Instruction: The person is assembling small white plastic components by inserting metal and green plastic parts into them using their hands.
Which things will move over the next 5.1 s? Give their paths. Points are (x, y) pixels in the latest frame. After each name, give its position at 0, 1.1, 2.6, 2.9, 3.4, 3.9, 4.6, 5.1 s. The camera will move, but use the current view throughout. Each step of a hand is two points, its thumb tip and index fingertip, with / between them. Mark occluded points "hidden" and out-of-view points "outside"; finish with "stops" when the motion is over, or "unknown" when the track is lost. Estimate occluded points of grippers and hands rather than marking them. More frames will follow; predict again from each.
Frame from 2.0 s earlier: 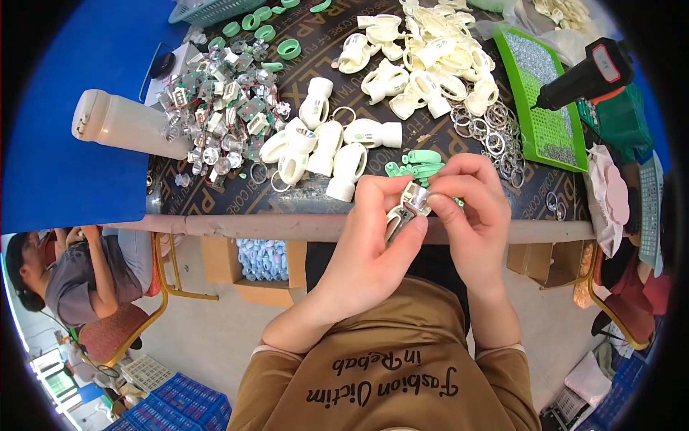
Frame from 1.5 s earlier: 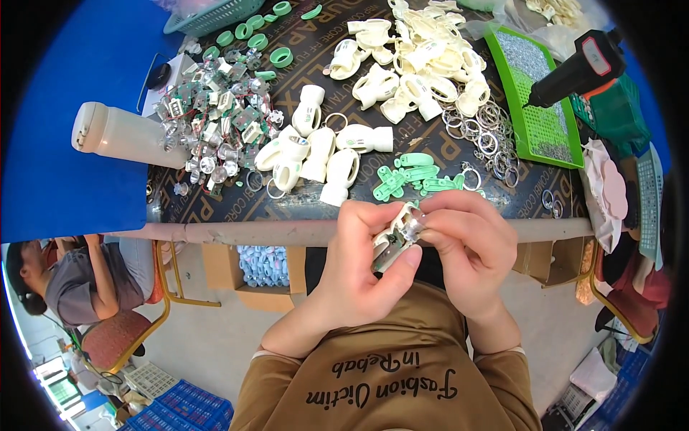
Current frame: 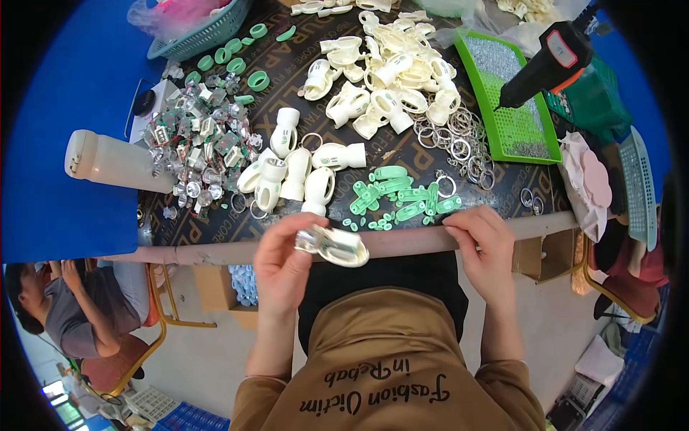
white flashlight shell half with LED module fitted: (334, 246) (358, 210) (349, 207) (366, 210) (366, 213) (362, 207) (372, 213) (375, 214)
white flashlight cover half: hidden hidden hidden (330, 8) (324, 7) (469, 211) (384, 201) (384, 202)
left hand: (308, 255)/(306, 222) (339, 239)/(318, 206) (336, 235)/(319, 204) (350, 234)/(340, 209) (351, 240)/(339, 216) (346, 236)/(317, 196) (370, 238)/(327, 192) (373, 240)/(331, 192)
right hand: (452, 227)/(453, 224) (433, 197)/(429, 192) (419, 159)/(410, 122) (385, 42)/(377, 28) (336, 13)/(328, 6) (488, 228)/(479, 200) (424, 195)/(400, 170) (426, 199)/(401, 175)

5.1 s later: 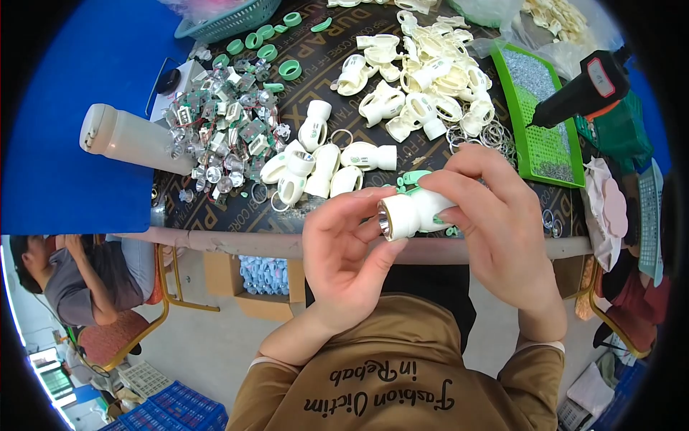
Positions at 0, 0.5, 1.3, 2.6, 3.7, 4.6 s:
white flashlight shell half with LED module fitted: (405, 221) (409, 221) (388, 297) (402, 224) (388, 254) (390, 267)
white flashlight cover half: (419, 211) (421, 211) (389, 290) (405, 219) (393, 253) (394, 264)
metal key ring with chain: hidden hidden hidden (472, 222) (436, 244) (425, 268)
left hand: (399, 246)/(364, 194) (395, 236)/(394, 196) (400, 288)/(413, 249) (430, 241)/(421, 199) (375, 263)/(408, 218) (398, 288)/(406, 226)
right hand: (456, 211)/(437, 184) (457, 212)/(440, 183) (408, 295)/(387, 275) (494, 221)/(486, 212) (442, 251)/(451, 242) (439, 273)/(444, 270)

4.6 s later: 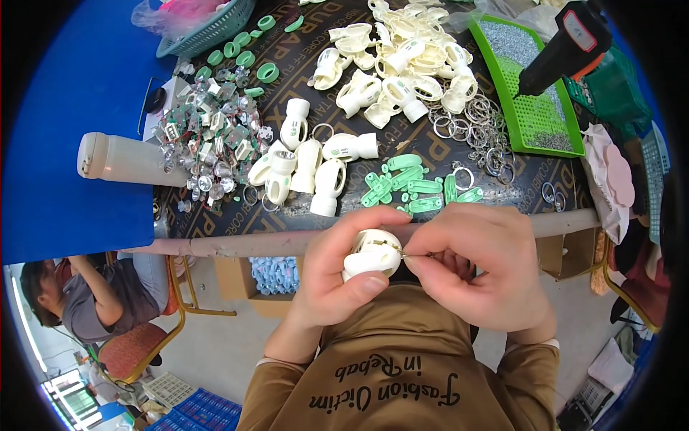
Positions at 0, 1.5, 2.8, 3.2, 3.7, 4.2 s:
white flashlight shell half with LED module fitted: (374, 256) (408, 247) (417, 254) (407, 269) (413, 252) (404, 260)
white flashlight cover half: (374, 253) (408, 245) (417, 254) (407, 269) (413, 252) (404, 260)
metal key ring with chain: (407, 255) hidden (369, 286) hidden hidden hidden
left hand: (380, 278)/(389, 213) (394, 261)/(391, 225) (393, 243)/(431, 259) (403, 271)/(429, 261) (419, 267)/(428, 238) (405, 274)/(405, 242)
right hand: (424, 260)/(427, 256) (411, 264)/(410, 222) (442, 256)/(416, 225) (426, 275)/(406, 256) (421, 259)/(407, 234) (416, 272)/(398, 244)

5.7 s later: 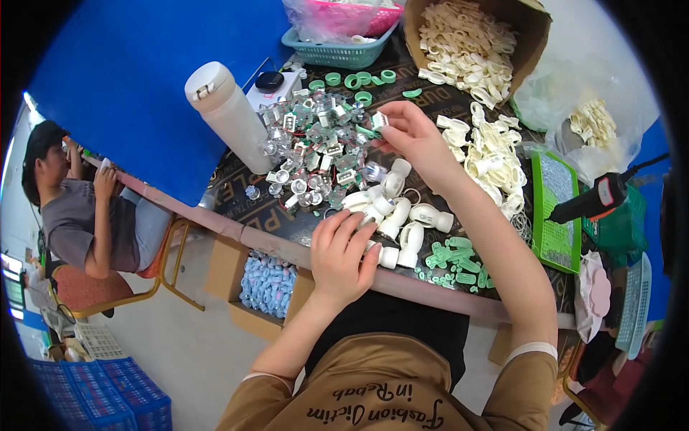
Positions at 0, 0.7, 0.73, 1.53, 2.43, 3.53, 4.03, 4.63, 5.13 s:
metal key ring with chain: (307, 241) (343, 245) stops
LED and battery module with silver reflector: (379, 123) (523, 306) (524, 307) (527, 305) (521, 294) (503, 272) (488, 273) (476, 286) (467, 287)
white flashlight shell half: (450, 178) (450, 178) (450, 178) (450, 178) (457, 160) (470, 292) (459, 283) (458, 284) (457, 290)
left hand: (377, 247)/(374, 226) (423, 318)/(423, 319) (451, 354)/(442, 366) (478, 334)/(490, 333) (445, 166)/(465, 149) (458, 308)/(464, 253) (443, 279)/(453, 236) (450, 308)/(458, 264) (452, 312)/(460, 269)
right hand: (382, 130)/(380, 113) (528, 312)/(531, 289) (530, 312)/(532, 293) (533, 307)/(535, 288) (528, 299)/(530, 280) (501, 284)/(505, 250) (483, 289)/(505, 264) (480, 302)/(494, 284) (469, 307)/(484, 293)

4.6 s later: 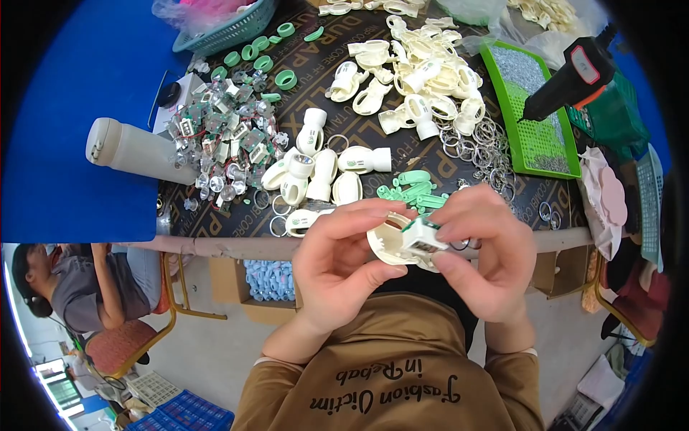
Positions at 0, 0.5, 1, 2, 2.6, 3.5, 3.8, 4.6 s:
LED and battery module with silver reflector: (422, 238) (412, 243) (408, 242) (405, 259) (368, 250) (382, 244) (393, 236) (412, 238)
white flashlight shell half: (392, 245) (391, 252) (388, 252) (403, 265) (373, 238) (386, 232) (407, 253) (399, 243)
left hand: (401, 272)/(382, 218) (405, 276)/(385, 225) (404, 275)/(382, 224) (413, 280)/(398, 248) (351, 242)/(388, 235) (370, 237)/(402, 218) (397, 268)/(421, 240) (404, 256)/(411, 228)
right hand: (438, 257)/(446, 232) (426, 265)/(435, 246) (422, 261)/(431, 247) (412, 264)/(417, 240) (492, 222)/(493, 217) (461, 204)/(458, 195) (409, 202)/(399, 211) (434, 239)/(439, 220)

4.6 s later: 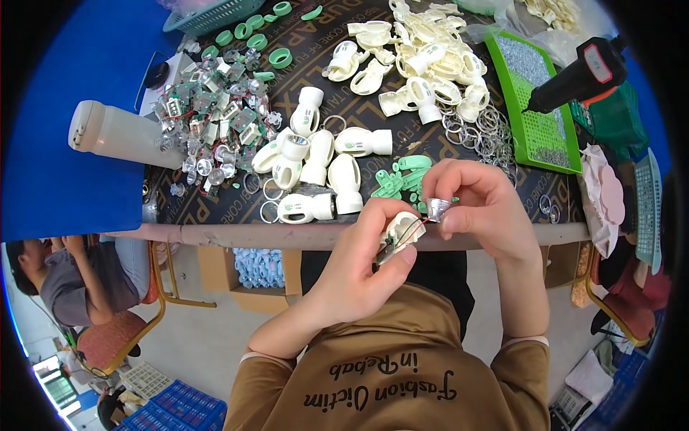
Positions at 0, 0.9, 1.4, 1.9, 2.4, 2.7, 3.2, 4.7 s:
LED and battery module with silver reflector: (415, 226) (410, 228) (398, 234) (395, 240) (397, 247) (400, 259) (401, 308) (415, 202)
white flashlight shell half: (401, 232) (394, 220) (394, 219) (389, 233) (391, 243) (398, 256) (403, 316) (407, 214)
left hand: (404, 245)/(412, 215) (399, 230)/(397, 213) (400, 248)/(400, 204) (393, 259)/(395, 213) (399, 261)/(401, 219) (406, 268)/(409, 234) (392, 311)/(407, 264) (402, 242)/(399, 221)
right hand: (438, 228)/(443, 208) (432, 231)/(431, 219) (429, 229)/(425, 220) (415, 244)/(423, 224) (410, 260)/(422, 241) (417, 264)/(436, 244) (406, 296)/(412, 274) (430, 235)/(432, 221)

